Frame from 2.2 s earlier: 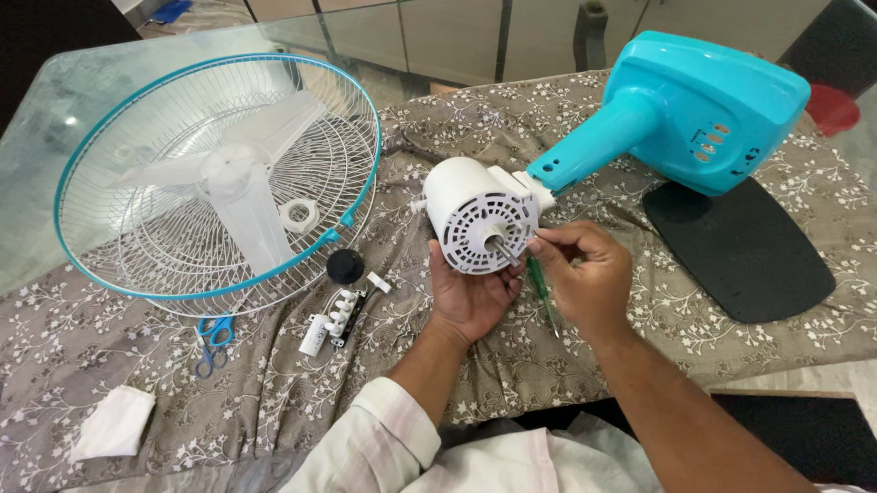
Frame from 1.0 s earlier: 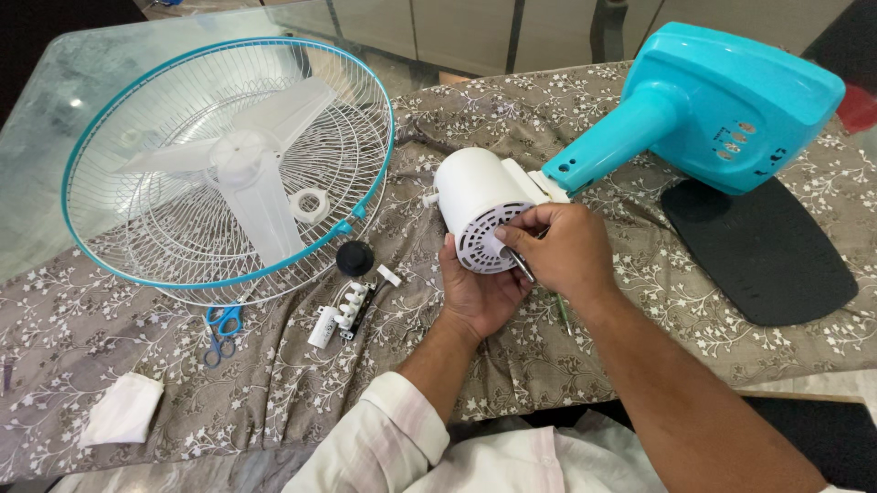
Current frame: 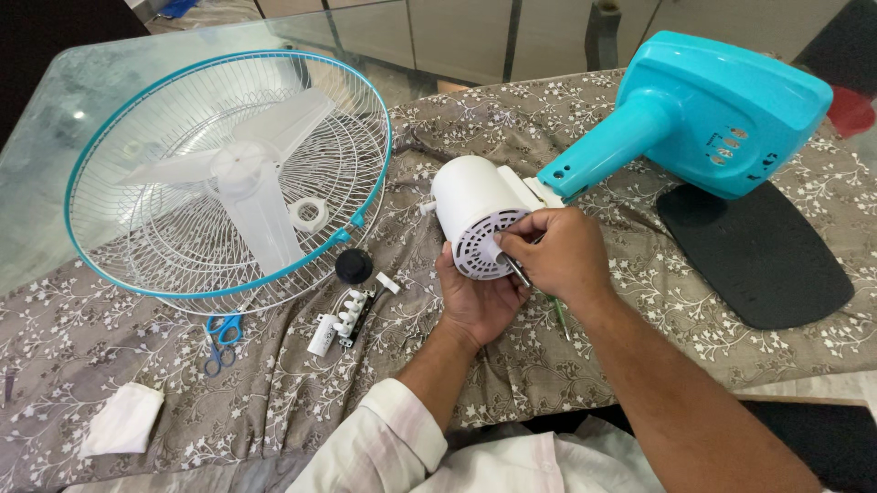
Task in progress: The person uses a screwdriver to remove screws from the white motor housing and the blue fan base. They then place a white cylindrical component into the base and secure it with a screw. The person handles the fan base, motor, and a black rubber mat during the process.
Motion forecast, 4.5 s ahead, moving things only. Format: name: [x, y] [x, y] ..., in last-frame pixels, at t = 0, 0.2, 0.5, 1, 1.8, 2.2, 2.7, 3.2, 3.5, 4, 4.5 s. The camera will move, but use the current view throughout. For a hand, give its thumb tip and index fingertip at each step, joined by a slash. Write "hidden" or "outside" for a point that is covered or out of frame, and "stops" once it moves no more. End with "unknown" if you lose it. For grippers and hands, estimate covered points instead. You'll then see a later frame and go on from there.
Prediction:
green screwdriver: [560, 312] [560, 312] [560, 312] [560, 312] [594, 267] [582, 265] [549, 281] [543, 275] stops
left hand: [441, 245]/[506, 231] [442, 243]/[506, 233] [443, 244]/[505, 235] [447, 243]/[509, 235] [442, 240]/[513, 232] [444, 243]/[511, 231] [461, 249]/[512, 229] [461, 247]/[513, 230] [465, 252]/[516, 234] [475, 255]/[514, 239] [474, 256]/[516, 240]
right hand: [499, 239]/[511, 237] [499, 242]/[512, 236] [498, 239]/[509, 236] [507, 238]/[518, 238] [593, 266]/[587, 266] [599, 279]/[605, 265] [556, 286]/[553, 268] [555, 288]/[555, 267] [552, 290]/[554, 271] [544, 277]/[553, 277] [556, 269]/[554, 266]

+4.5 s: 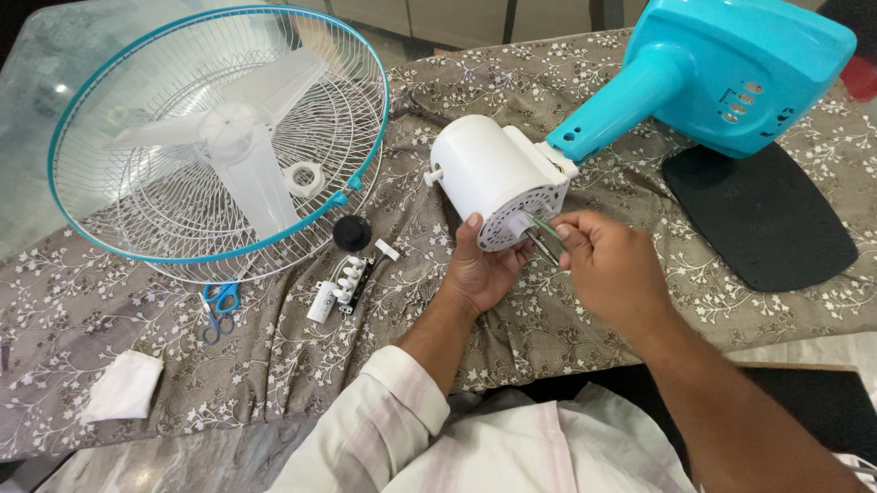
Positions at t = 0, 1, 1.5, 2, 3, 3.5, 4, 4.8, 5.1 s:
green screwdriver: [552, 233] [549, 230] [560, 231] [554, 232] [541, 225] [551, 229] [535, 219] [543, 229] [528, 211]
right hand: [560, 232]/[557, 229] [550, 240]/[555, 226] [558, 240]/[568, 227] [549, 240]/[559, 227] [543, 241]/[556, 235] [543, 234]/[563, 225] [539, 228]/[555, 229] [540, 242]/[545, 221] [536, 226]/[539, 223]

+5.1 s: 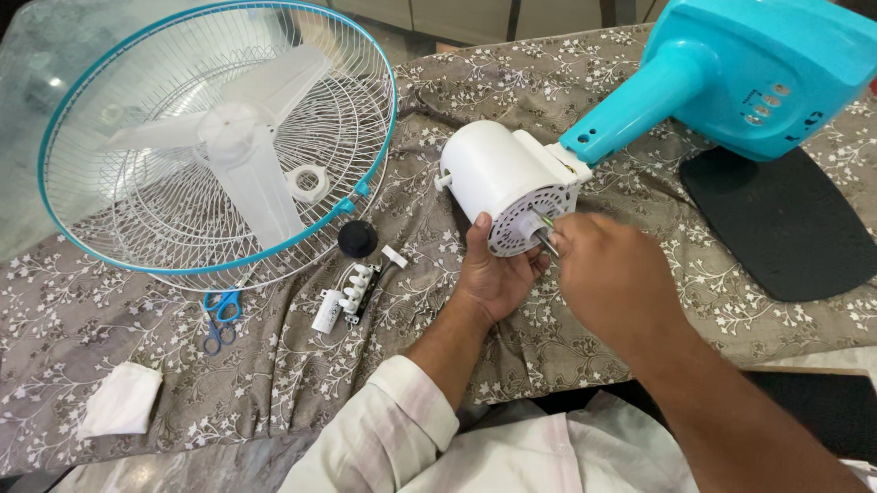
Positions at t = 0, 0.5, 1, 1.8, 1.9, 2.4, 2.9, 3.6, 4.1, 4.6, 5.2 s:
blue fan stand with white motor: [655, 86] [666, 92] stops
green screwdriver: [550, 223] [577, 225] [624, 263] [617, 258] [615, 258] [621, 255] [554, 325] [294, 283] [303, 291] [288, 307] [288, 307]
left hand: [479, 220]/[532, 210] [467, 217]/[528, 202] [461, 222]/[484, 195] [473, 218]/[458, 192] [473, 219]/[457, 192] [580, 308]/[574, 264] [554, 363]/[543, 311] [291, 323]/[292, 295] [317, 310]/[311, 292] [551, 293]/[535, 267] [543, 239]/[547, 239]
right hand: [556, 237]/[558, 234] [594, 233]/[584, 237] [644, 276]/[648, 252] [647, 268]/[648, 247] [648, 269]/[645, 249] [655, 275]/[651, 252] [600, 341]/[587, 332] [575, 307]/[581, 289] stops

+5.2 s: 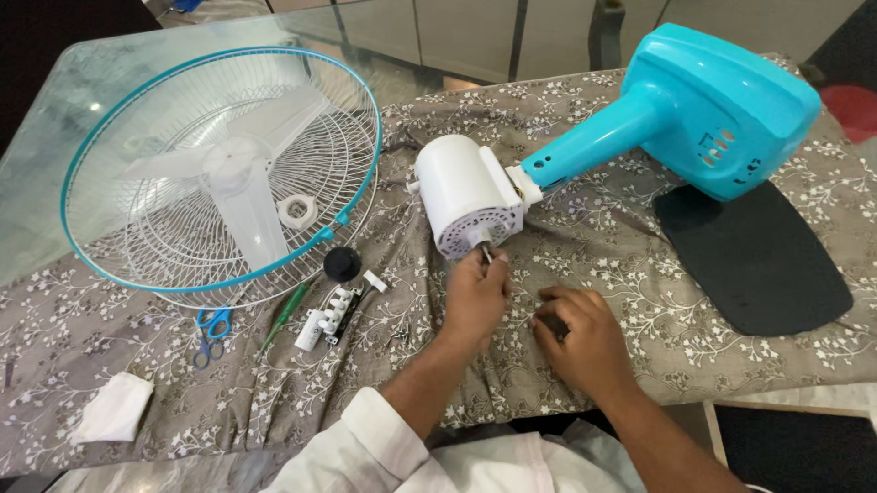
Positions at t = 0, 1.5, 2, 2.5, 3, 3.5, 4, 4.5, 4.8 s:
blue fan stand with white motor: [618, 125] [609, 97] [609, 97] [623, 115] [538, 190] [436, 351] outside stops
left hand: [507, 262]/[511, 263] [571, 163]/[558, 168] [695, 211]/[633, 150] [649, 227]/[625, 175] [451, 306]/[462, 257] [366, 368]/[373, 328] [351, 397]/[340, 353] [300, 367]/[278, 339] [294, 355]/[282, 330]
right hand: [535, 325]/[544, 312] [614, 283]/[623, 282] [639, 289]/[665, 258] [638, 285]/[663, 257] [639, 308]/[666, 279] [625, 331]/[653, 305] [640, 330]/[655, 328] [595, 360]/[600, 350] [534, 387]/[535, 369]

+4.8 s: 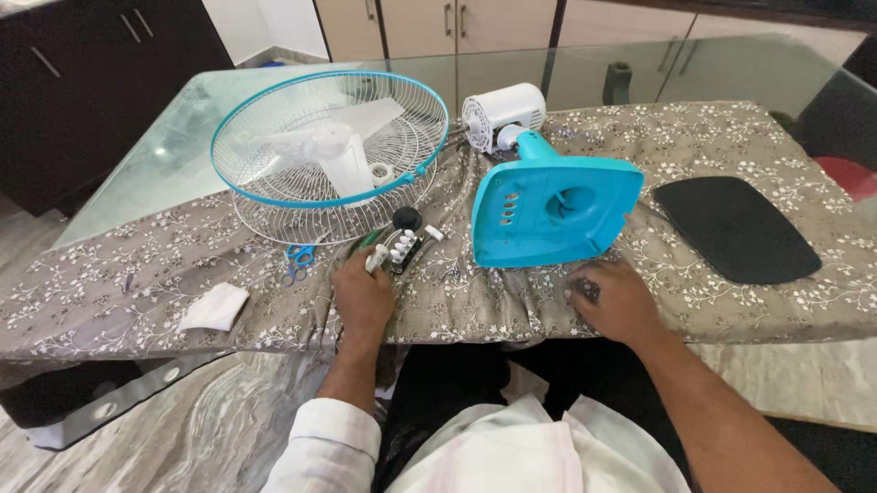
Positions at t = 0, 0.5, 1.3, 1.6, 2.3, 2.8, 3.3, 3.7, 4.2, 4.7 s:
black switch assembly with white buttons: [404, 249] [401, 243] [509, 232] [521, 220] [514, 209] stops
left hand: [379, 266]/[372, 247] [402, 260]/[384, 251] [498, 246]/[503, 267] [504, 242]/[465, 212] [500, 246]/[477, 222] [499, 251]/[475, 220] [468, 250]/[446, 211] [429, 253]/[429, 246] [455, 275]/[451, 252] [428, 259]/[436, 239]
right hand: [569, 296]/[570, 284] [568, 286]/[573, 281] [514, 244]/[510, 235] [522, 227]/[527, 219] [511, 212]/[526, 206] [508, 216]/[522, 215] [519, 224]/[528, 236] [507, 254]/[518, 261] [497, 265]/[511, 268] [499, 267]/[510, 268]

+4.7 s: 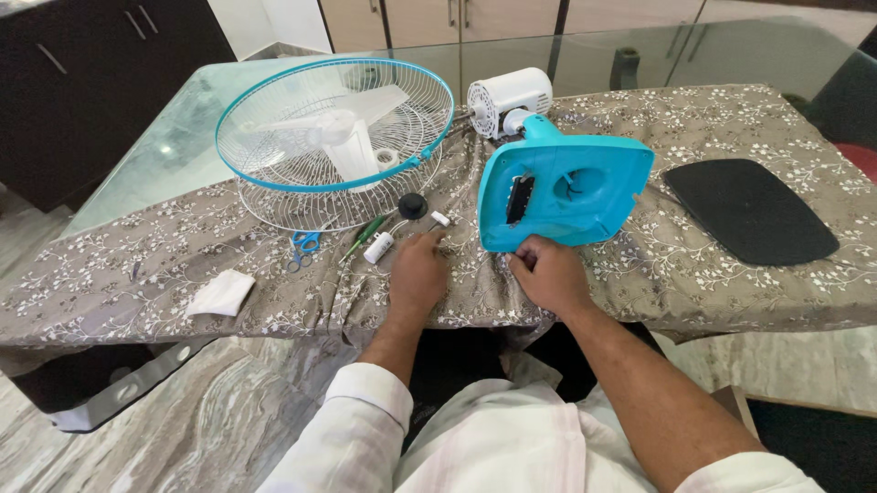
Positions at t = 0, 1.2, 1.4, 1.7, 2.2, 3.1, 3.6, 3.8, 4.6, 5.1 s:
small metal screw: hidden hidden hidden hidden [469, 233] [507, 258] [515, 235] stops
left hand: [434, 253]/[442, 232] [446, 256]/[446, 242] [450, 255]/[446, 250] [443, 248]/[444, 243] [471, 239]/[467, 230] [501, 258]/[480, 226] [495, 250]/[456, 210] [500, 252]/[456, 207] [505, 255]/[469, 215] [498, 252]/[467, 208]
right hand: [508, 260]/[519, 261] [508, 261]/[518, 261] [509, 262]/[519, 261] [507, 261]/[519, 262] [507, 255]/[517, 251] [512, 263]/[511, 253] [513, 241]/[512, 240] [515, 235]/[515, 233] stops

